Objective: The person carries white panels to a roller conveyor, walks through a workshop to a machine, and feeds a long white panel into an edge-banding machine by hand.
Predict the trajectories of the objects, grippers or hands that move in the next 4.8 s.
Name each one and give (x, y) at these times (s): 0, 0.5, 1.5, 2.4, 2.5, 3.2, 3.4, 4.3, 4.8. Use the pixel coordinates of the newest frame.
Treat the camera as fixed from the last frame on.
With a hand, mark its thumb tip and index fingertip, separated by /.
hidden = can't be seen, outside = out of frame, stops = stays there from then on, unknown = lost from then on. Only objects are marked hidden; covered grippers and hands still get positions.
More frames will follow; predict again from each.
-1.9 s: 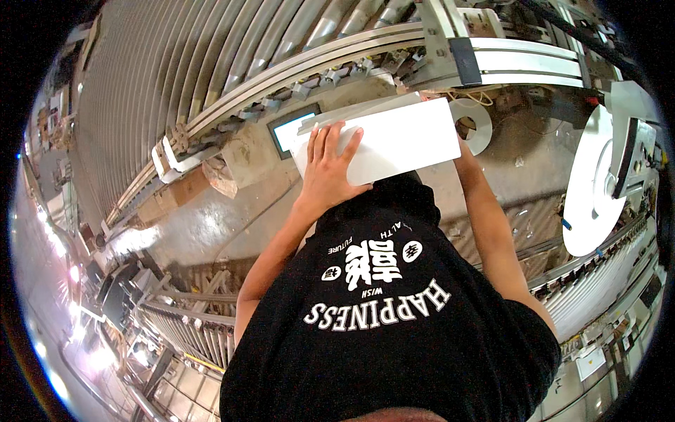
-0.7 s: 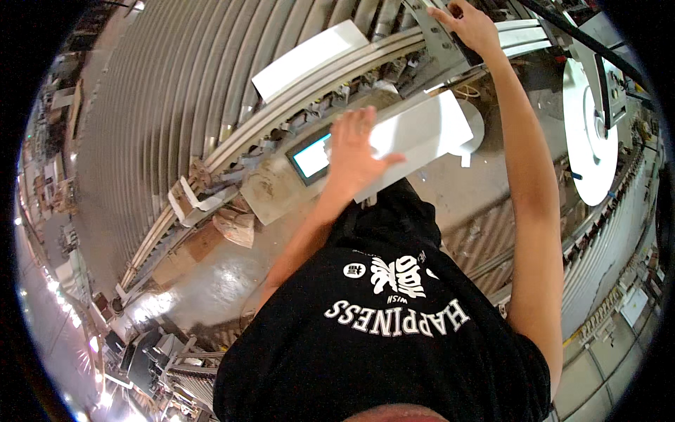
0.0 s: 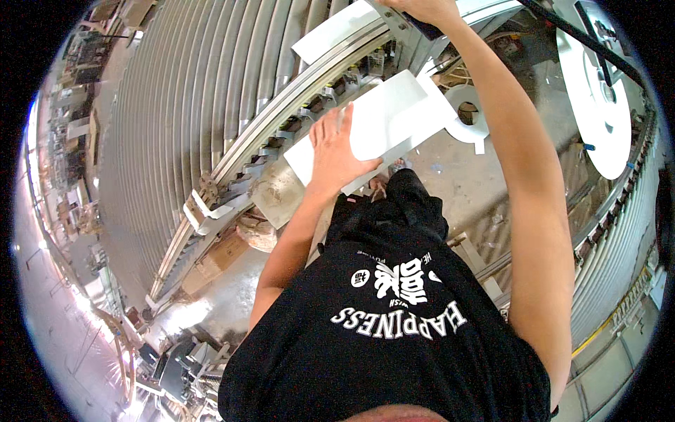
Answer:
white rectangular panel: (361, 129) (278, 143) (206, 142) (240, 103) (240, 103) (240, 103) (240, 103) (240, 103) hidden
white rectangular panel: hidden (388, 134) (388, 134) (388, 134) (388, 134) (216, 121) (196, 126) (176, 200) (261, 126)
left hand: (375, 159)/(349, 105) (296, 168)/(255, 136) (214, 160)/(195, 130) (406, 167)/(383, 114) (404, 164)/(384, 111) (238, 140)/(200, 112) (209, 143)/(183, 117) (190, 178)/(165, 168) (323, 127)/(295, 93)
right hand: (382, 0)/outside (386, 3)/outside (408, 12)/outside (390, 6)/outside (390, 6)/outside (399, 4)/outside (400, 2)/outside (447, 4)/outside (397, 4)/outside

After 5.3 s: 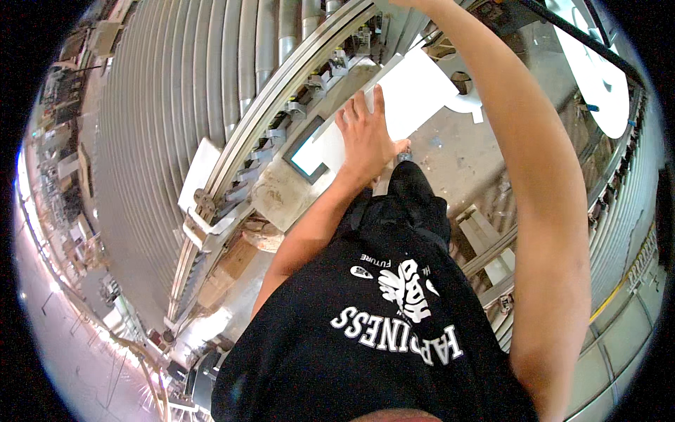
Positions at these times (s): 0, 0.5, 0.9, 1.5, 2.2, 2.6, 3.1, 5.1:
white rectangular panel: (388, 114) (357, 127) (342, 197) (227, 273) (157, 208) (156, 233) (236, 75) (236, 75)
white rectangular panel: hidden (390, 113) (390, 113) (390, 113) (390, 113) (390, 113) (390, 113) (326, 158)
left hand: (407, 144)/(378, 87) (363, 164)/(319, 112) (354, 212)/(300, 181) (260, 239)/(207, 226) (187, 188)/(159, 179) (188, 223)/(165, 197) (167, 209)/(147, 206) (335, 190)/(296, 154)

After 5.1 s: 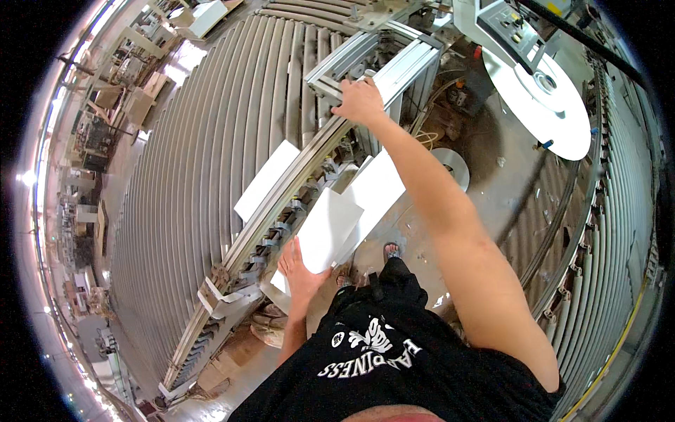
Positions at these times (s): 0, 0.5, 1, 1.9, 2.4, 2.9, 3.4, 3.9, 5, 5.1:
white rectangular panel: (319, 238) (242, 243) (206, 243) (199, 283) (210, 258) (216, 247) (261, 179) stops
white rectangular panel: (371, 195) (371, 195) (371, 195) (371, 195) (371, 195) (371, 195) (371, 195) (343, 204) (170, 241) (174, 248)
left hand: (328, 267)/(297, 236) (263, 269)/(225, 243) (221, 253)/(196, 235) (217, 262)/(192, 254) (231, 235)/(205, 228) (234, 222)/(210, 213) (384, 224)/(353, 187) (355, 227)/(322, 193) (193, 258)/(158, 246) (190, 262)/(162, 245)
right hand: (338, 111)/(350, 90) (341, 106)/(356, 84) (347, 102)/(360, 84) (356, 99)/(367, 71) (347, 105)/(362, 82) (345, 107)/(357, 85) (340, 105)/(351, 91) (339, 106)/(348, 94) (348, 99)/(361, 75) (352, 97)/(365, 74)

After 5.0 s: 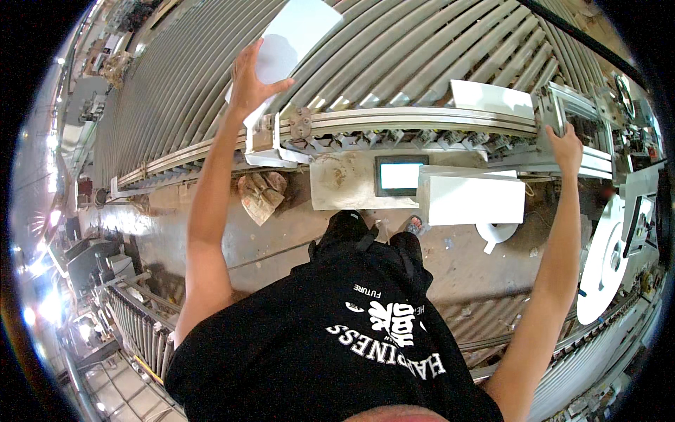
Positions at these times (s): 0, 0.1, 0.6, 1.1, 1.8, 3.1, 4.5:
white rectangular panel: (285, 47) (272, 58) (246, 97) (264, 110) stops
white rectangular panel: (477, 200) (477, 200) (477, 200) (477, 200) (477, 200) (425, 214) (265, 80)
left hand: (290, 85)/(264, 41) (273, 85)/(260, 45) (239, 119)/(244, 81) (282, 85)/(277, 60) (471, 224)/(488, 182) (401, 234)/(404, 189) (257, 104)/(270, 67)
right hand: (550, 127)/(568, 125) (551, 128)/(569, 126) (581, 155)/(571, 132) (553, 132)/(568, 126) (548, 128)/(561, 131) (542, 118)/(552, 116) (556, 142)/(574, 137)

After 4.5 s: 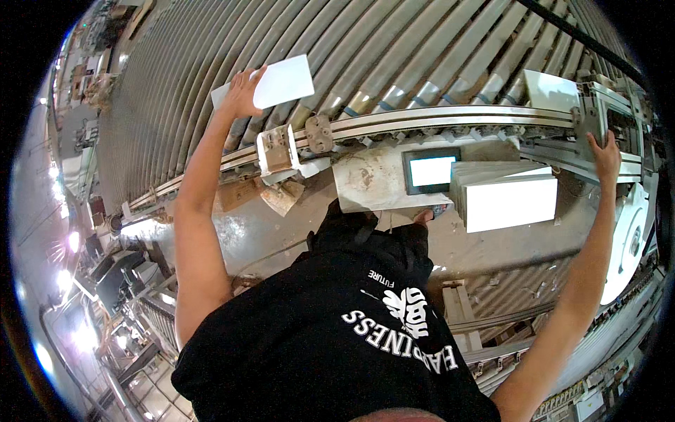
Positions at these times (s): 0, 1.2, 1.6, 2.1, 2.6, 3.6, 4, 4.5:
white rectangular panel: (265, 85) (563, 258) (563, 258) (563, 258) (563, 258) (563, 258) (563, 258) hidden
white rectangular panel: (512, 204) (512, 204) (515, 197) (504, 172) (388, 91) (230, 134) (279, 112) (279, 112)
left hand: (260, 106)/(266, 63) (513, 226)/(529, 182) (507, 219)/(522, 173) (487, 204)/(484, 146) (389, 126)/(365, 67) (254, 112)/(224, 96) (254, 98)/(231, 83) (515, 219)/(526, 173)
right hand: (591, 138)/(608, 134) (596, 137)/(601, 135) (594, 133)/(601, 129) (590, 129)/(606, 123) (589, 129)/(605, 128) (593, 130)/(608, 124) (586, 126)/(602, 119) (592, 132)/(605, 124)

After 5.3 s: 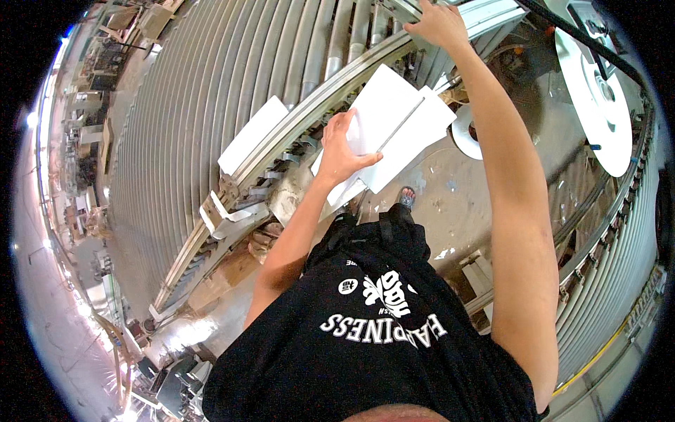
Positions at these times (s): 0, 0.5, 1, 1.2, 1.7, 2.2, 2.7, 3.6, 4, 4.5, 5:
white rectangular panel: (369, 129) (298, 129) (190, 128) (191, 153) (184, 192) (182, 211) (300, 148) stops
white rectangular panel: (409, 142) (409, 142) (409, 142) (409, 142) (409, 142) (409, 142) (409, 142) (409, 142) (409, 142) (396, 135) (368, 144)
left hand: (379, 157)/(353, 110) (335, 164)/(303, 114) (225, 142)/(199, 113) (211, 165)/(195, 139) (200, 207)/(187, 179) (190, 229)/(178, 202) (265, 145)/(256, 129) (390, 170)/(373, 129) (390, 169)/(375, 130) (388, 165)/(369, 125) (363, 172)/(347, 125)
right hand: (411, 24)/(428, 7) (416, 26)/(435, 9) (415, 27)/(436, 7) (419, 28)/(439, 6) (429, 26)/outside (423, 26)/(439, 3) (413, 29)/(431, 12) (396, 31)/(415, 18) (397, 32)/(415, 17) (394, 32)/(413, 15) (402, 27)/(417, 10)

